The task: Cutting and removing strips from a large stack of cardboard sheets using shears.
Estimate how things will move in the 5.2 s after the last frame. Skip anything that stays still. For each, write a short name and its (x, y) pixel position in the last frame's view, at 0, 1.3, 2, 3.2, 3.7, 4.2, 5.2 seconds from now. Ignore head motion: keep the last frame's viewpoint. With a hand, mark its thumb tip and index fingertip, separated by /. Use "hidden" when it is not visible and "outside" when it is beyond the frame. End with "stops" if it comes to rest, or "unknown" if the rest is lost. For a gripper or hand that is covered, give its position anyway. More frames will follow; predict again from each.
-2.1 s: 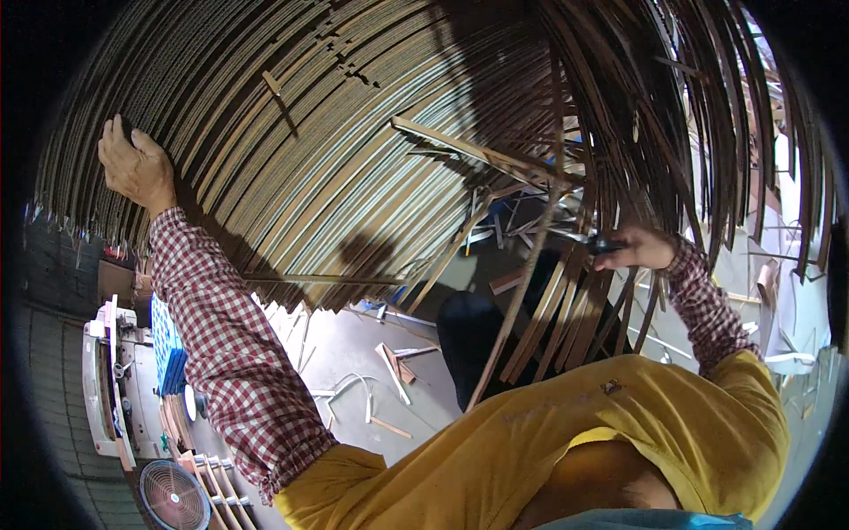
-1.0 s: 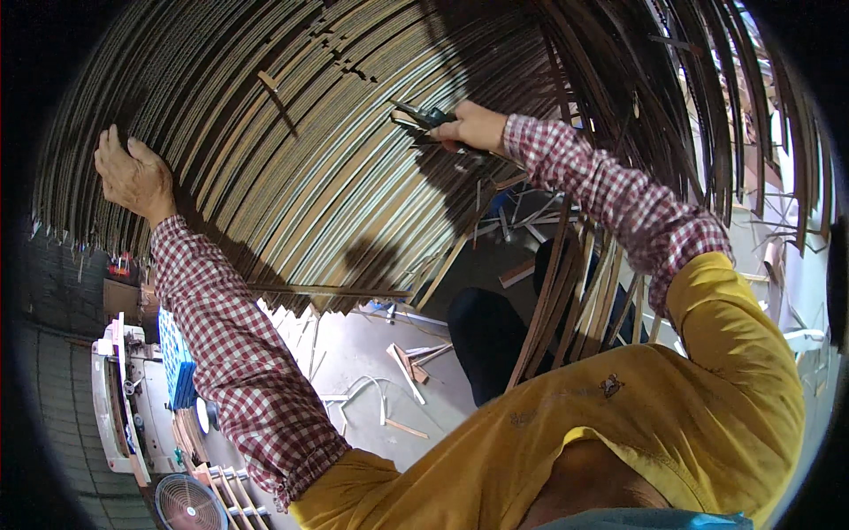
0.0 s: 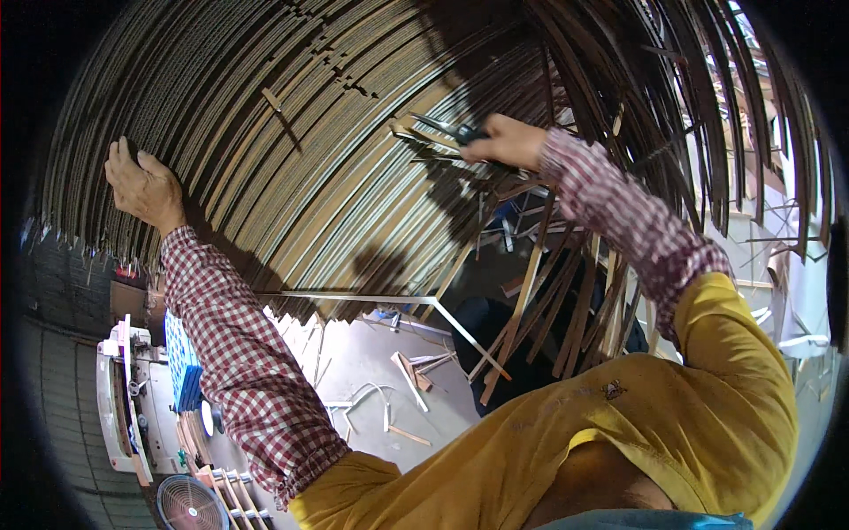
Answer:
metal shears with dark handles: (458, 132) (471, 152) (464, 137) (431, 143) (534, 310) (458, 144) (474, 164)
right hand: (464, 160)/(489, 148) (471, 173)/(490, 163) (463, 151)/(480, 157) (430, 156)/(441, 161) (556, 321)/(563, 322) (463, 158)/(483, 160) (487, 188)/(495, 188)

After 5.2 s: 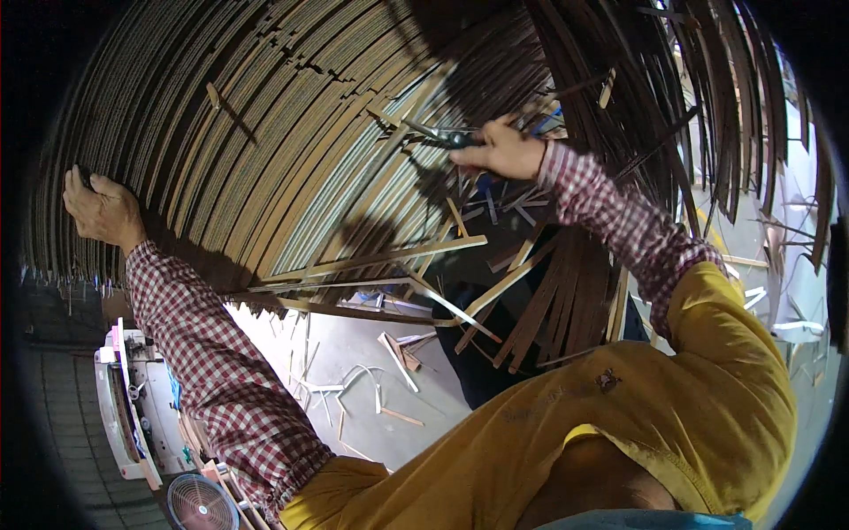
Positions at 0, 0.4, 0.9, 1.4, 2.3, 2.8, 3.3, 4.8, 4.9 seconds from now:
metal shears with dark handles: (448, 138) (589, 213) (434, 114) (454, 137) (495, 192) (498, 173) (531, 217) (531, 261) (537, 256)
right hand: (463, 164)/(473, 163) (599, 226)/(597, 216) (443, 132)/(452, 137) (619, 222)/(621, 216) (511, 215)/(513, 216) (496, 191)/(501, 181) (546, 246)/(548, 242) (543, 266)/(559, 270) (563, 272)/(565, 274)

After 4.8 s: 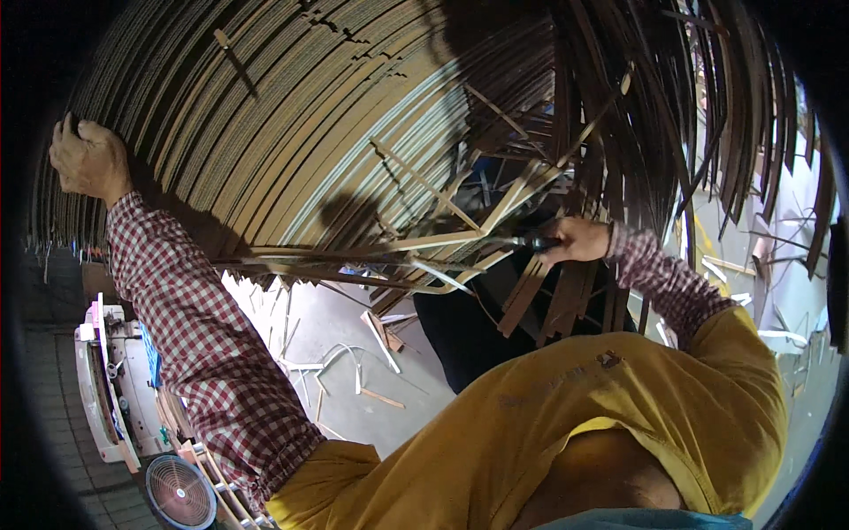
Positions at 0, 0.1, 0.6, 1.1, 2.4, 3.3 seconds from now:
metal shears with dark handles: (531, 242) (540, 236) (451, 115) (601, 206) (497, 145) (552, 200)
right hand: (544, 248)/(559, 254) (566, 254)/(566, 258) (460, 134)/(484, 149) (605, 224)/(605, 216) (506, 170)/(525, 158) (566, 222)/(552, 206)

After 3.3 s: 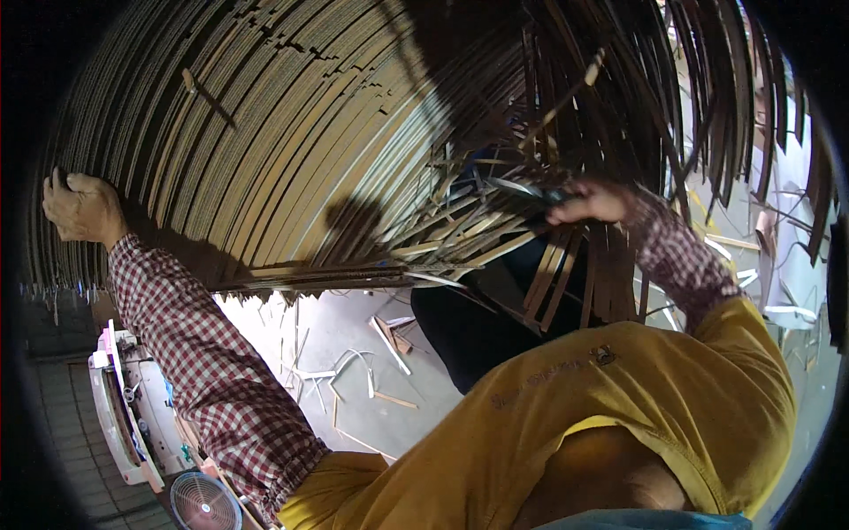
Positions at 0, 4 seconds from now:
metal shears with dark handles: (541, 195) (445, 128)
right hand: (557, 217)/(543, 200) (445, 142)/(459, 154)

